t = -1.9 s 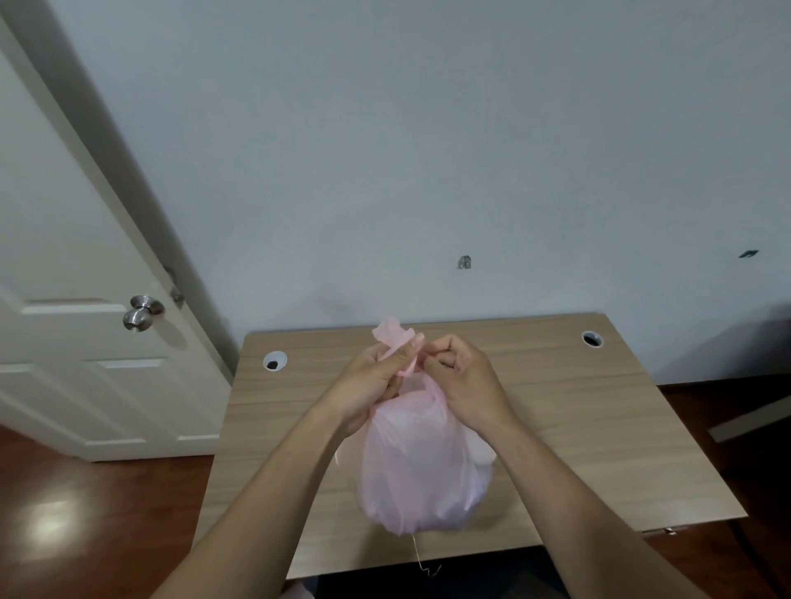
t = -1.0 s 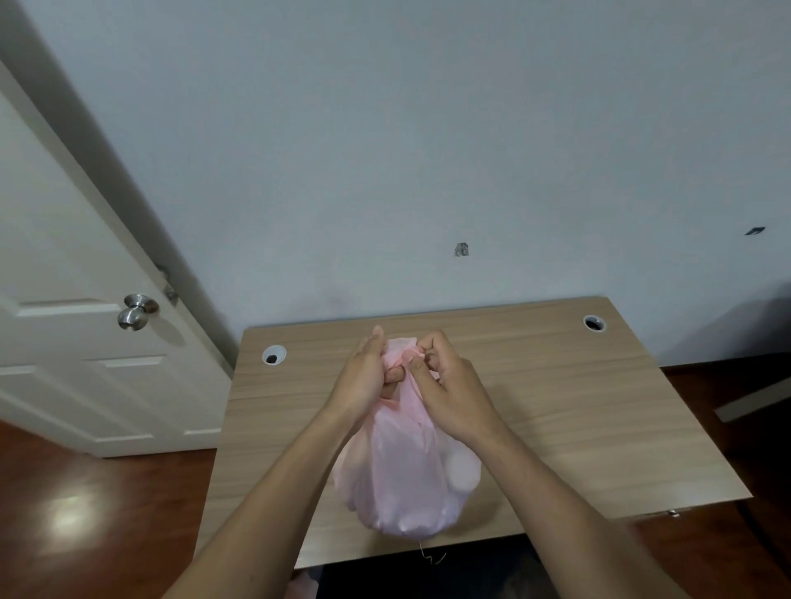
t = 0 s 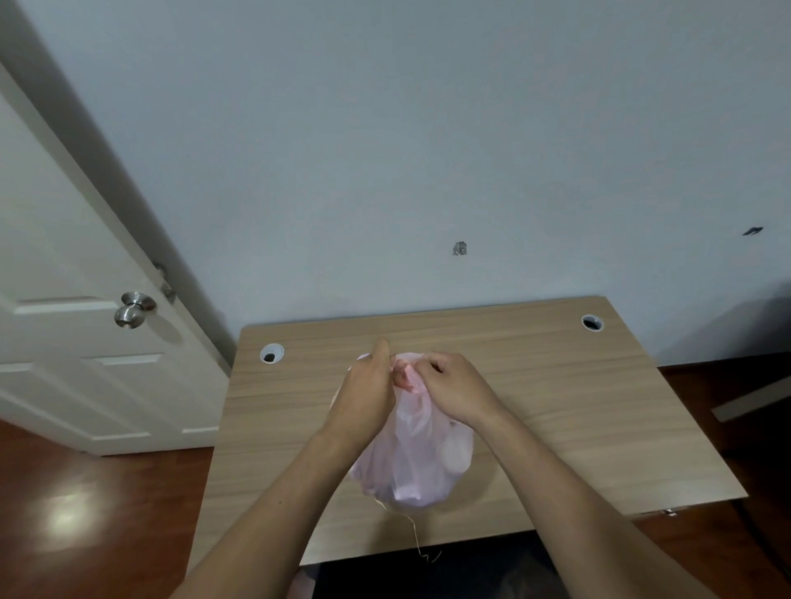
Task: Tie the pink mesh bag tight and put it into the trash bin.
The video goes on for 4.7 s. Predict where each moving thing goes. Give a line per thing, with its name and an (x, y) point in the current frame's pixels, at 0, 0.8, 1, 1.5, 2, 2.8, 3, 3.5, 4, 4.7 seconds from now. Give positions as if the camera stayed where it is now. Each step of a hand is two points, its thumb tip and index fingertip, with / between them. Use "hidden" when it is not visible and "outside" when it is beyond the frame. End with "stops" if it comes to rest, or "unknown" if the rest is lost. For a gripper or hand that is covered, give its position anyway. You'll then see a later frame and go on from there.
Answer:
pink translucent trash bag: (412, 438) (405, 458) (401, 457) (403, 465) (395, 438) (394, 446) (398, 448) (406, 460) (377, 463) (410, 451)
left hand: (376, 380)/(384, 374) (400, 370)/(380, 385) (399, 369)/(371, 383) (395, 382)/(370, 396) (380, 377)/(355, 414) (409, 385)/(388, 391) (422, 406)/(398, 410) (408, 373)/(411, 382) (376, 348)/(398, 357) (390, 380)/(392, 394)
right hand: (423, 366)/(431, 387) (398, 403)/(421, 400) (395, 396)/(414, 400) (412, 380)/(402, 406) (427, 381)/(418, 401) (411, 363)/(404, 384) (417, 360)/(402, 370) (417, 372)/(403, 376) (396, 407)/(392, 411) (415, 380)/(413, 392)

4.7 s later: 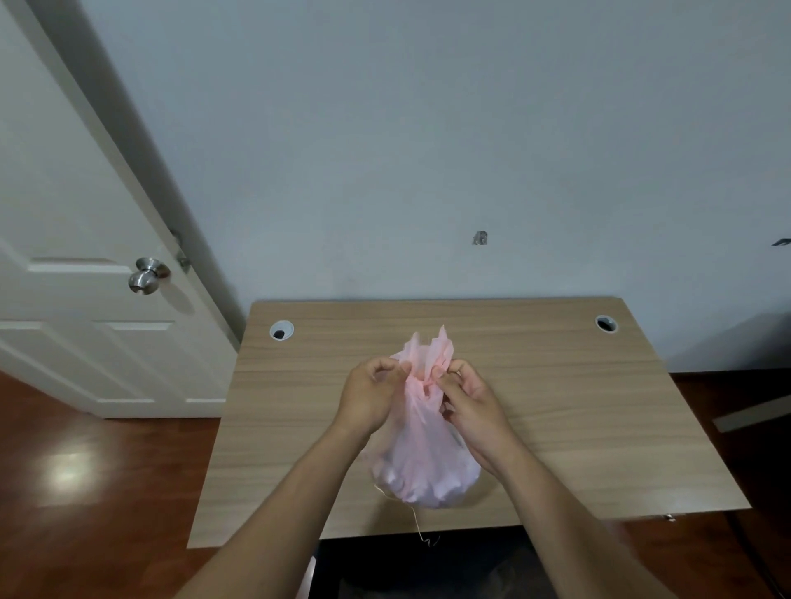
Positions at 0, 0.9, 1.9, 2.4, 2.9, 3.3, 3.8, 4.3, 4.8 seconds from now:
pink translucent trash bag: (424, 438) (403, 435) (421, 439) (419, 427) (421, 455) (407, 475) (416, 433) (405, 456) (423, 460)
left hand: (407, 366)/(408, 381) (391, 360)/(395, 370) (411, 373)/(410, 392) (420, 392)/(435, 395) (413, 380)/(417, 385) (417, 392)/(413, 396) (405, 404)/(401, 413) (389, 423)/(385, 434) (423, 458)/(410, 440)
right hand: (434, 368)/(430, 380) (440, 391)/(433, 398) (433, 373)/(434, 379) (431, 373)/(443, 372) (435, 387)/(433, 408) (410, 417)/(428, 420) (426, 408)/(418, 414) (437, 440)/(433, 453) (448, 439)/(437, 444)

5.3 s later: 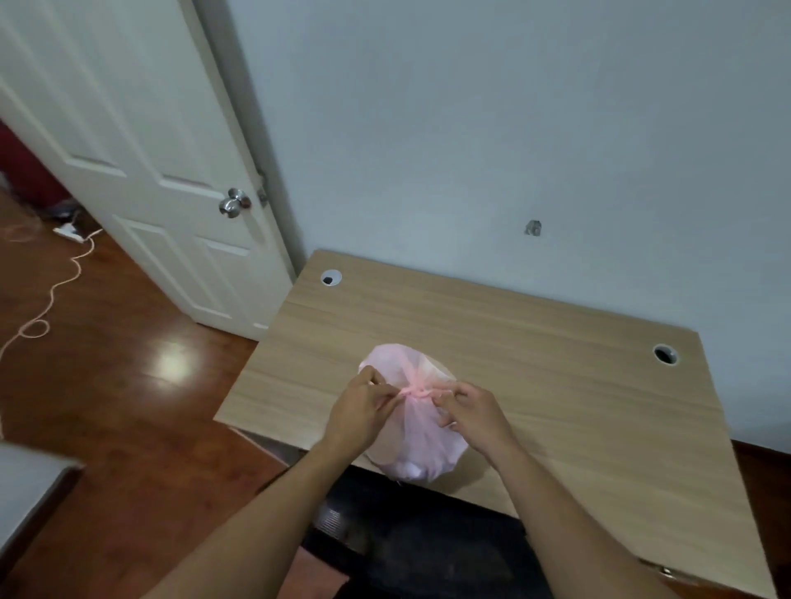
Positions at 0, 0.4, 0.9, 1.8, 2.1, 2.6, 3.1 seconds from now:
pink translucent trash bag: (414, 415) (372, 418) (151, 453) outside outside outside outside
left hand: (403, 396)/(402, 393) (349, 399)/(344, 394) (114, 463)/(112, 452) outside outside outside outside
right hand: (441, 400)/(435, 398) (378, 394)/(365, 381) (163, 441)/(145, 421) outside outside outside outside

